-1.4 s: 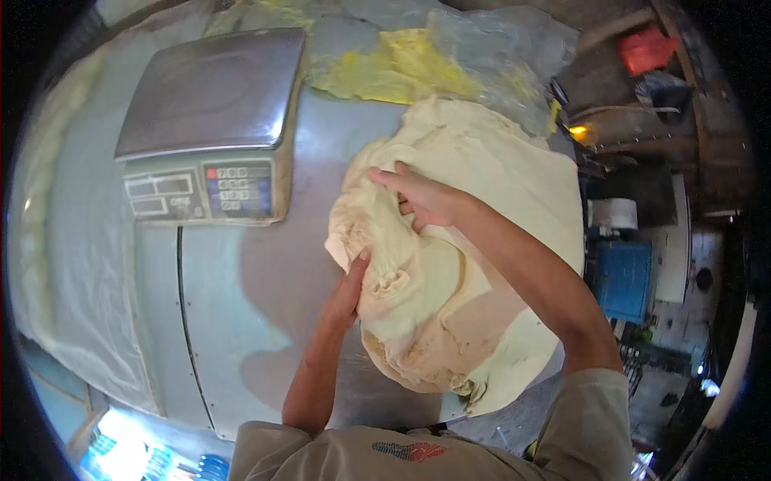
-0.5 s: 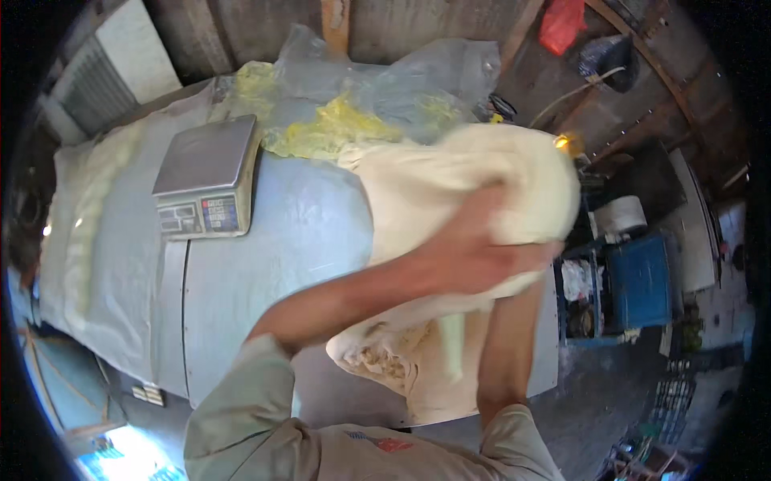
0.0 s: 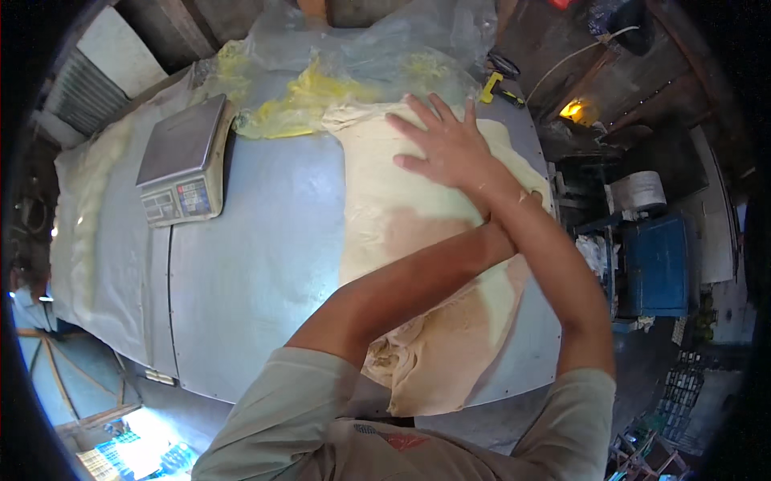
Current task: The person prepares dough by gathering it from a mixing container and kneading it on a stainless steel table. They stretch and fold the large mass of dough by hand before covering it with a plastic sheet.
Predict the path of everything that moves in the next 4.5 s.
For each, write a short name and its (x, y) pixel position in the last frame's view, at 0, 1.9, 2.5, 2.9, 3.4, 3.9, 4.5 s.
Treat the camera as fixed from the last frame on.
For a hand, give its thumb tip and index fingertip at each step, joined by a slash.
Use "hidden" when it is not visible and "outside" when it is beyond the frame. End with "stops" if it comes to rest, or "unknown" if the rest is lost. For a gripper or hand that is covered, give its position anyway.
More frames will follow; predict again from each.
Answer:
large mass of dough: (434, 240) (446, 234) (459, 287) (439, 280) (445, 277) (446, 283) (491, 252)
left hand: (536, 234)/(536, 214) (518, 309)/(529, 264) (526, 259)/(533, 229) (352, 313)/(361, 309) (380, 356)/(380, 339) (398, 350)/(404, 338) (395, 162)/(445, 144)
right hand: (406, 150)/(405, 113) (472, 132)/(473, 123) (545, 322)/(553, 315) (499, 353)/(480, 344) (474, 365)/(465, 360) (481, 354)/(457, 348) (600, 201)/(559, 175)

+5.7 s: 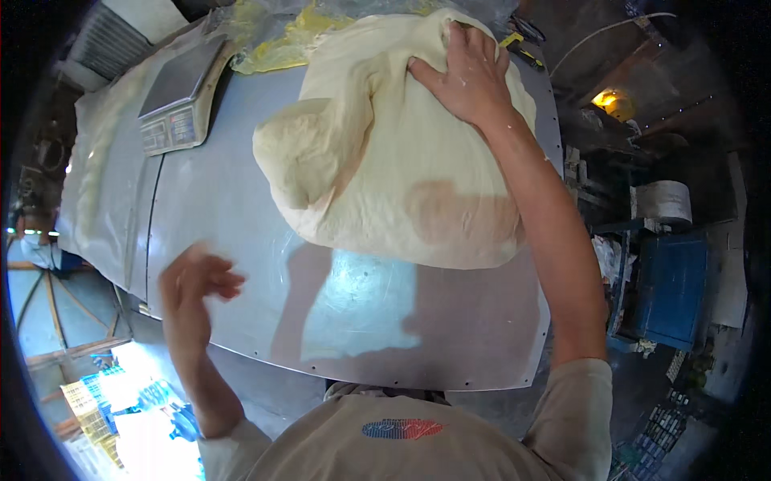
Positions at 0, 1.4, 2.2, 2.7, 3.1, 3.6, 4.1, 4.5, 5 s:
large mass of dough: (404, 150) (410, 139) (398, 133) (407, 153) (408, 140) (414, 155) (412, 149) (408, 146) (403, 138)
left hand: (204, 258)/(218, 254) (369, 55)/(360, 29) (349, 3)/(351, 6) (298, 77)/(306, 72) (370, 48)/(355, 25) (430, 55)/(408, 15) (430, 71)/(407, 26) (464, 151)/(439, 104) (492, 120)/(447, 76)
right hand: (415, 62)/(457, 22) (431, 34)/(443, 23) (489, 77)/(516, 74) (525, 138)/(529, 122) (536, 63)/(542, 51) (480, 48)/(491, 43) (436, 42)/(440, 34) (553, 157)/(558, 124) (578, 376)/(578, 378)

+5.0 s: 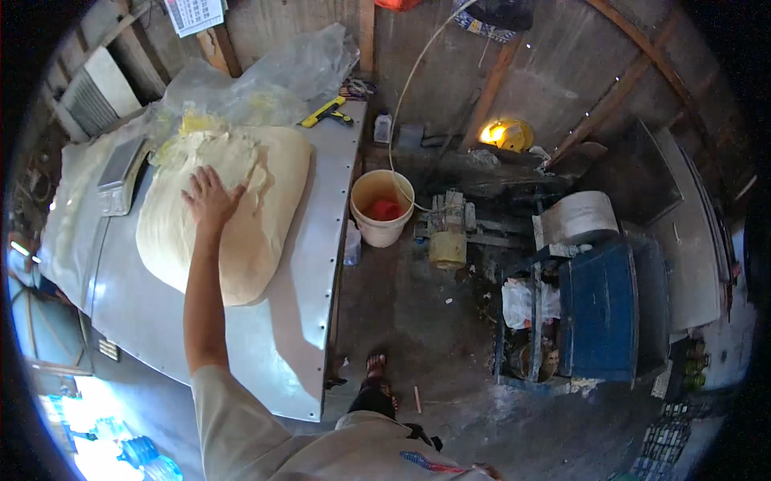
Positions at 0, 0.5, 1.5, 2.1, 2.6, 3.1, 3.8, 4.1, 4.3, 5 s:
yellow-stained crumpled plastic: (189, 130) (189, 130) (180, 128) (164, 138) (164, 139) (166, 148) stops
left hand: (239, 187)/(205, 166) (233, 208)/(197, 185) (215, 201)/(200, 207) (212, 207)/(197, 217) (207, 201)/(196, 212) (190, 176)/(174, 191) (245, 136)/(210, 149) (242, 138)/(206, 148) (237, 143)/(201, 149) (317, 149)/(301, 134)
right hand: (475, 432)/(481, 433) (389, 186)/(392, 183) (195, 105)/(200, 96) (206, 121)/(213, 102) (166, 127)/(172, 111) (211, 118)/(210, 112) (182, 164)/(177, 165) (186, 157)/(188, 162) (207, 140)/(211, 147) (211, 122)/(210, 129)

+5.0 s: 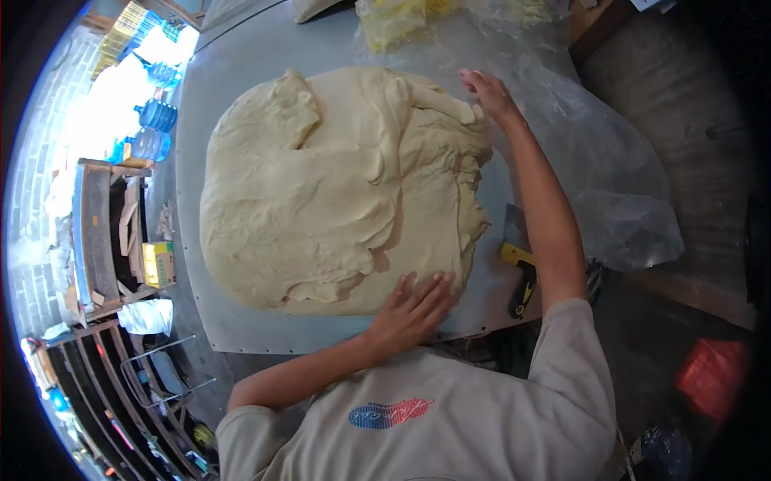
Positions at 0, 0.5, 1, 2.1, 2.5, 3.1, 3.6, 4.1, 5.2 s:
large mass of dough: (343, 192) (344, 194) (354, 185) (347, 164) (333, 176) (220, 202) (185, 196) (215, 198) (194, 227)
left hand: (434, 320)/(454, 292) (479, 267)/(495, 237) (469, 147)/(454, 98) (451, 216)/(451, 140) (383, 230)/(342, 158) (210, 144)/(263, 113) (243, 135)/(262, 98) (188, 156)/(188, 130) (195, 212)/(197, 195)
right hand: (462, 76)/(459, 72) (473, 138)/(463, 144) (511, 262)/(508, 252) (490, 143)/(447, 137) (481, 185)/(447, 174) (414, 86)/(366, 67) (159, 214)/(173, 201) (159, 238)/(179, 216) (207, 109)/(214, 76)

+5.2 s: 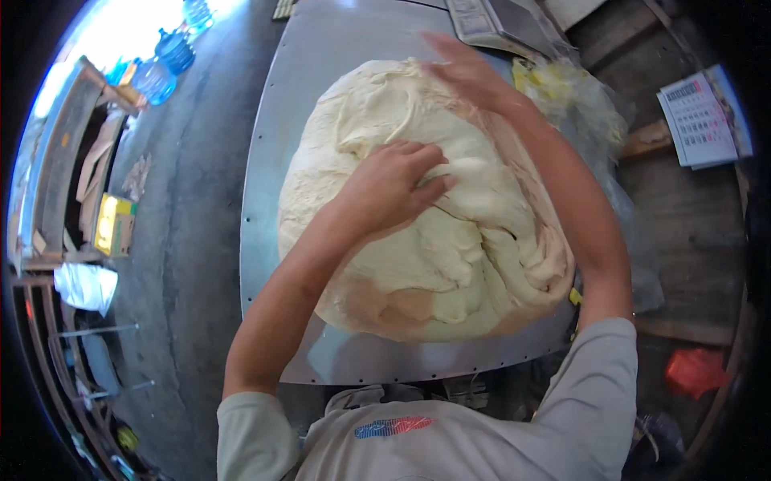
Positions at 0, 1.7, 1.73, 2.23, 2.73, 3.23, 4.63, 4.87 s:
large mass of dough: (424, 204) (408, 221) (408, 217) (407, 203) (423, 207) (398, 212) (436, 186) (441, 190)
left hand: (443, 186)/(435, 163) (491, 291)/(480, 237) (485, 290)/(470, 235) (461, 258)/(427, 193) (462, 265)/(433, 204) (467, 275)/(434, 214) (431, 320)/(407, 253) (433, 276)/(431, 219)
right hand: (434, 69)/(437, 41) (441, 176)/(446, 122) (435, 161)/(438, 112) (434, 83)/(441, 58) (411, 247)/(415, 193) (397, 214)/(429, 203) (439, 329)/(451, 257) (429, 277)/(435, 230)

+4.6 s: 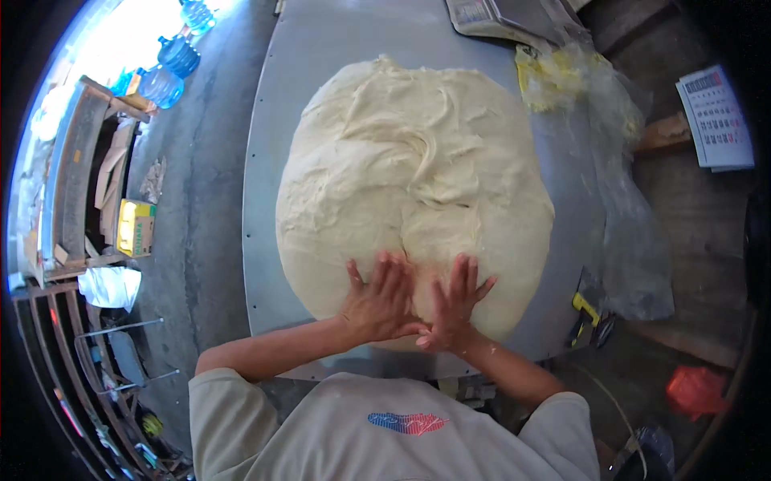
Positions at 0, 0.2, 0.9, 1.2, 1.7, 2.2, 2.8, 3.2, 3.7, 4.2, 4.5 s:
large mass of dough: (413, 202) (419, 207) (418, 203) (410, 207) (381, 182) (384, 204) (442, 226) (506, 270) stops
large clear plastic sheet: (629, 240) (629, 240) (629, 240) (629, 240) (629, 240) (629, 240) (629, 240) (629, 240) (629, 240) (677, 234) hidden
left hand: (418, 326)/(395, 262) (421, 284)/(417, 230) (464, 314)/(466, 268) (453, 309)/(457, 256) (374, 318)/(342, 274) (372, 296)/(338, 254) (424, 324)/(398, 275) (467, 320)/(448, 286) (458, 310)/(441, 281) (453, 324)/(446, 296) (571, 333)/(573, 285)
right hand: (414, 341)/(428, 273) (406, 292)/(414, 245) (411, 112)/(428, 74) (424, 46)/(431, 37) (390, 62)/(393, 57) (399, 70)/(415, 79) (443, 304)/(466, 266) (624, 293)/(633, 293) (699, 217)/(702, 216) (695, 243)/(691, 236) unknown

